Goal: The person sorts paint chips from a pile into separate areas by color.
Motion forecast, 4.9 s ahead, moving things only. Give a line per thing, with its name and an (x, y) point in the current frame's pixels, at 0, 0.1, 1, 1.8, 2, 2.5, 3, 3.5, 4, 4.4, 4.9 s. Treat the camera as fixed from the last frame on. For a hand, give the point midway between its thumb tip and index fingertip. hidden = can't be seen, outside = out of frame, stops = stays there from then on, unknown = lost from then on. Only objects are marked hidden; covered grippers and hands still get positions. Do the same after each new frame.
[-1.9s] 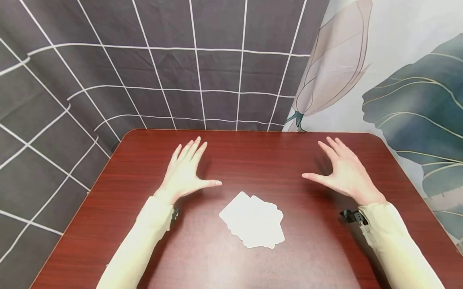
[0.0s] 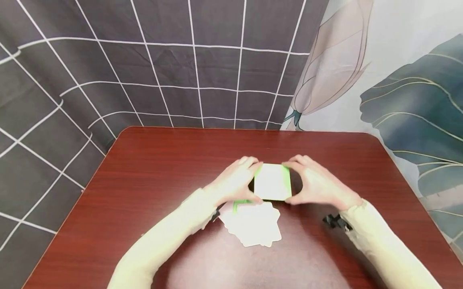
green square paint chip: (272, 182) (277, 172) (279, 166) stops
pale pink square paint chip: (256, 223) (256, 223) (256, 223) (256, 223) (257, 223) (258, 219) (257, 216) (229, 180) (205, 162) stops
left hand: (266, 182) (270, 174) (274, 165) (252, 229) (251, 228) (251, 226) (251, 223) (223, 183) (199, 164) (199, 164) (219, 162)
right hand: (287, 184) (291, 174) (288, 167) (272, 225) (273, 226) (272, 222) (272, 217) (244, 181) (218, 163) (216, 165) (228, 153)

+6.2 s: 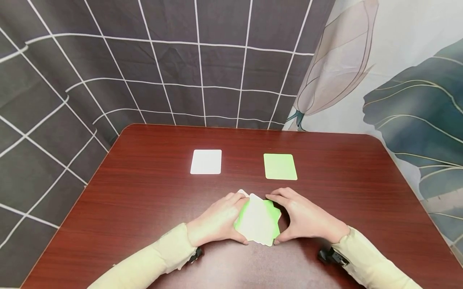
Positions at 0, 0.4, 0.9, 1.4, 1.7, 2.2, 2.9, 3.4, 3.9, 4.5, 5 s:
green square paint chip: (258, 220) (259, 220) (266, 204) (279, 170) (282, 159) (280, 163) stops
left hand: (252, 223) (253, 224) (257, 206) (271, 171) (275, 160) (275, 165) (276, 160) (267, 173) (257, 209) (253, 219) (253, 217)
right hand: (274, 220) (274, 222) (281, 207) (294, 171) (296, 160) (295, 165) (295, 160) (287, 172) (275, 208) (271, 228) (273, 226)

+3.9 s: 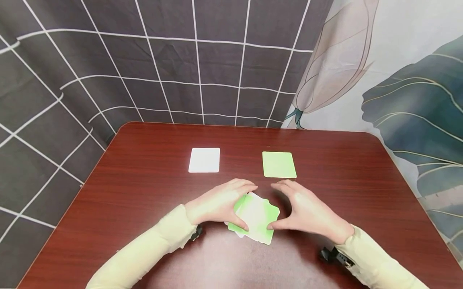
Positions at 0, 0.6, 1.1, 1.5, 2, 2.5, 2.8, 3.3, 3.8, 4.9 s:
green square paint chip: (257, 219) (257, 220) (258, 218) (265, 199) (280, 164) (282, 155) (280, 161) stops
left hand: (256, 208) (251, 218) (252, 216) (260, 198) (274, 165) (278, 156) (275, 162) (275, 164) (276, 158) (253, 213)
right hand: (274, 207) (270, 227) (272, 225) (281, 203) (298, 166) (298, 156) (294, 161) (293, 164) (292, 156) (269, 212)

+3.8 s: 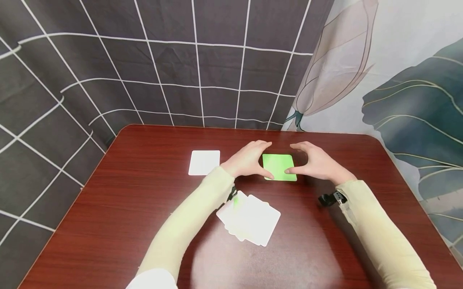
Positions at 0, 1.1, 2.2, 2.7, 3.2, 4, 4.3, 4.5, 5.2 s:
pale pink square paint chip: (258, 221) (258, 221) (256, 214) (238, 180) (214, 156) (204, 162) stops
left hand: (276, 160) (253, 216) (253, 212) (234, 179) (211, 155) (200, 162) (201, 160) (206, 156) (238, 188)
right hand: (292, 158) (269, 215) (270, 218) (251, 182) (225, 158) (213, 163) (213, 158) (216, 150) (260, 174)

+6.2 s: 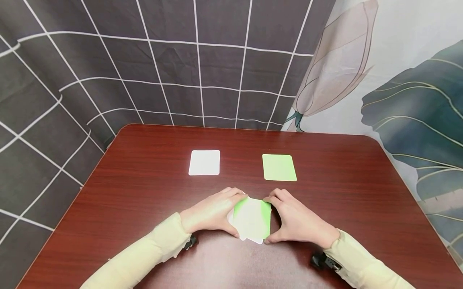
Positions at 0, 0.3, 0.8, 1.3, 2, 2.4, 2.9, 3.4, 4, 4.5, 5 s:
green square paint chip: (252, 218) (252, 216) (264, 197) (278, 169) (279, 165) stops
green square paint chip: hidden hidden (253, 220) (253, 220) (253, 220) (253, 220) (253, 220) (253, 220) (253, 220) (254, 219) (258, 205)
left hand: (247, 217) (247, 215) (257, 197) (272, 170) (274, 166) (274, 166) (273, 159) (254, 183) (249, 218) (249, 220) (252, 206)
right hand: (267, 223) (269, 221) (280, 200) (293, 171) (293, 165) (293, 166) (289, 162) (274, 188) (265, 224) (266, 224) (271, 209)

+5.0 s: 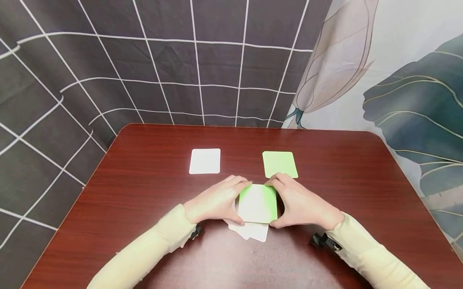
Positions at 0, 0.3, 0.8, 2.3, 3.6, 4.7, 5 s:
green square paint chip: (258, 203) (265, 184) (278, 160) (279, 165) stops
pale pink square paint chip: (252, 230) (252, 230) (252, 230) (252, 230) (252, 230) (249, 220) (249, 214)
left hand: (252, 204) (259, 184) (273, 161) (275, 163) (248, 212) (249, 217) (247, 213)
right hand: (271, 207) (281, 186) (293, 161) (292, 162) (268, 202) (263, 224) (263, 218)

